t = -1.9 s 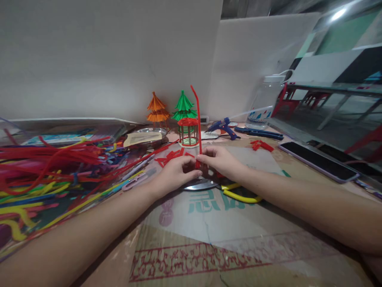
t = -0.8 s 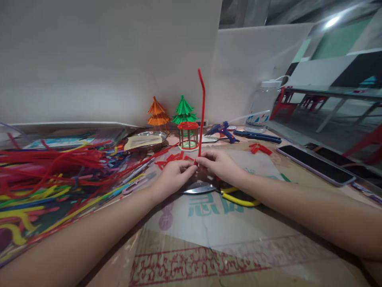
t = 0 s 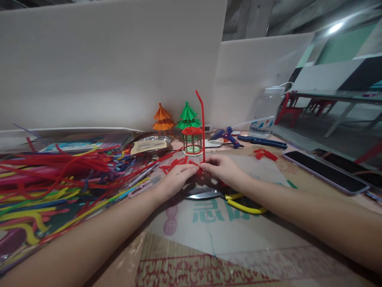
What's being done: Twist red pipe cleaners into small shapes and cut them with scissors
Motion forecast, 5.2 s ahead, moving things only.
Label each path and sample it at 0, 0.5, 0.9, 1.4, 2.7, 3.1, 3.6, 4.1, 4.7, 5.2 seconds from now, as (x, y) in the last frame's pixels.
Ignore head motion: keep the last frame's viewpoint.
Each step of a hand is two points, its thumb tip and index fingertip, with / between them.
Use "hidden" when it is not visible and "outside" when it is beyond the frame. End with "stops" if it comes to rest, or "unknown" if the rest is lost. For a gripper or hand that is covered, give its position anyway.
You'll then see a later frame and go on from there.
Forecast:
long red pipe cleaner: (204, 129) (205, 122) (212, 114) (203, 119) (214, 130) (202, 113) (217, 113) (230, 113) (233, 109) (233, 112)
scissors with red and yellow handles: (227, 198) (227, 198) (227, 198) (227, 198) hidden (231, 178) (225, 166) (227, 173) stops
left hand: (200, 170)/(203, 178) (204, 176)/(204, 179) (203, 172)/(202, 180) (202, 170)/(203, 179) (199, 168)/(199, 176) (187, 152)/(184, 162) (190, 156)/(188, 166) (196, 165)/(199, 170) stops

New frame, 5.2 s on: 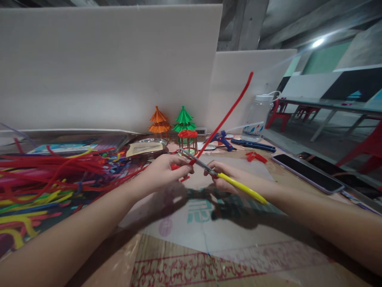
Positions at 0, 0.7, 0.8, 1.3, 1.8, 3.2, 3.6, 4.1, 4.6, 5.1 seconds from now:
long red pipe cleaner: (226, 119) (229, 113) (225, 118) (222, 129) (223, 120) (232, 161) (232, 161) (232, 161) (224, 160) (202, 143)
scissors with red and yellow handles: (220, 175) (220, 175) (220, 175) (219, 175) (219, 176) (218, 174) (212, 191) (205, 198) stops
short red pipe cleaner piece: (184, 179) (184, 179) (184, 179) (184, 179) (184, 179) (184, 179) (184, 179) (184, 179) (190, 165) (192, 169)
small twisted red pipe cleaner shape: hidden hidden hidden hidden hidden (183, 167) (175, 160) (180, 164) hidden hidden
left hand: (192, 169)/(196, 173) (192, 169)/(196, 172) (192, 169)/(196, 172) (192, 169)/(195, 173) (191, 169)/(195, 173) (194, 169)/(191, 179) (178, 162)/(176, 165) (179, 164)/(178, 169) (191, 166)/(191, 169) (194, 172)/(194, 175)
right hand: (211, 185)/(208, 177) (211, 184)/(207, 176) (211, 184)/(207, 177) (210, 185)/(207, 176) (212, 184)/(207, 177) (207, 180)/(207, 175) (209, 198)/(204, 183) (213, 177)/(207, 171) (214, 168)/(216, 166) (196, 166)/(198, 160)

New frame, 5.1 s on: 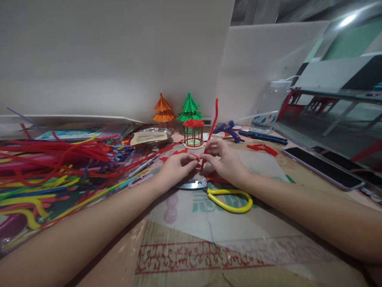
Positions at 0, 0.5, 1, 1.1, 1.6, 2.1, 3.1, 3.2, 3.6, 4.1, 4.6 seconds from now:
long red pipe cleaner: (211, 132) (198, 134) (208, 127) (211, 125) (207, 128) (209, 135) (207, 133) (210, 132) (212, 126) (208, 126) (205, 125)
left hand: (200, 163)/(200, 166) (199, 168)/(200, 170) (199, 167)/(201, 170) (199, 167)/(201, 169) (202, 169)/(202, 169) (205, 175)/(201, 172) (203, 173)/(201, 174) (203, 173)/(201, 174) (202, 168)/(200, 177) stops
right hand: (202, 157)/(205, 151) (200, 162)/(202, 165) stops

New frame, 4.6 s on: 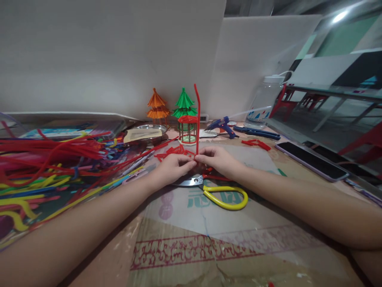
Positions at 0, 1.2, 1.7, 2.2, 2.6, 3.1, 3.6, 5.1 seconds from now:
long red pipe cleaner: (199, 120) (192, 123) (195, 126) (195, 123) (199, 125) (204, 120) (203, 122) (202, 128)

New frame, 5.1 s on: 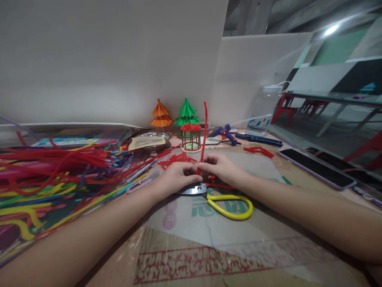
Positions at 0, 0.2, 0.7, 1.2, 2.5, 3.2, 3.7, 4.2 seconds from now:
long red pipe cleaner: (205, 136) (205, 134) (208, 129) (202, 130) (203, 131) (211, 128) (201, 112) (197, 105)
scissors with red and yellow handles: (211, 194) (211, 194) (211, 194) (211, 194) (211, 194) (211, 194) (211, 194) (209, 186)
left hand: (203, 178)/(201, 180) (203, 177)/(201, 179) (201, 170)/(201, 179) (201, 169)/(199, 178) (203, 179)/(198, 182) (200, 165)/(198, 175) (191, 152)/(191, 163) (187, 146)/(186, 158)
right hand: (196, 165)/(202, 168) (196, 165)/(201, 169) (196, 165)/(201, 167) (197, 165)/(198, 167) (196, 168)/(199, 170) (201, 162)/(200, 158) (225, 195)/(205, 183) (222, 192)/(203, 178)

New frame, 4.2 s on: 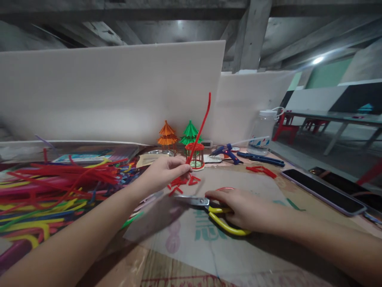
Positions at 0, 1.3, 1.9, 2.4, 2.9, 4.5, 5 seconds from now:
long red pipe cleaner: (201, 131) (219, 144) (223, 143) (221, 143) (219, 145) hidden hidden
scissors with red and yellow handles: (212, 207) (227, 190) (228, 191) (227, 191) (227, 191) (217, 206) (217, 206)
left hand: (191, 167)/(190, 178) (194, 186)/(199, 193) (194, 188)/(200, 196) (195, 188)/(200, 196) (195, 187)/(200, 195) (185, 176)/(184, 176) (184, 176)/(182, 177)
right hand: (225, 213)/(206, 198) (217, 201)/(212, 191) stops

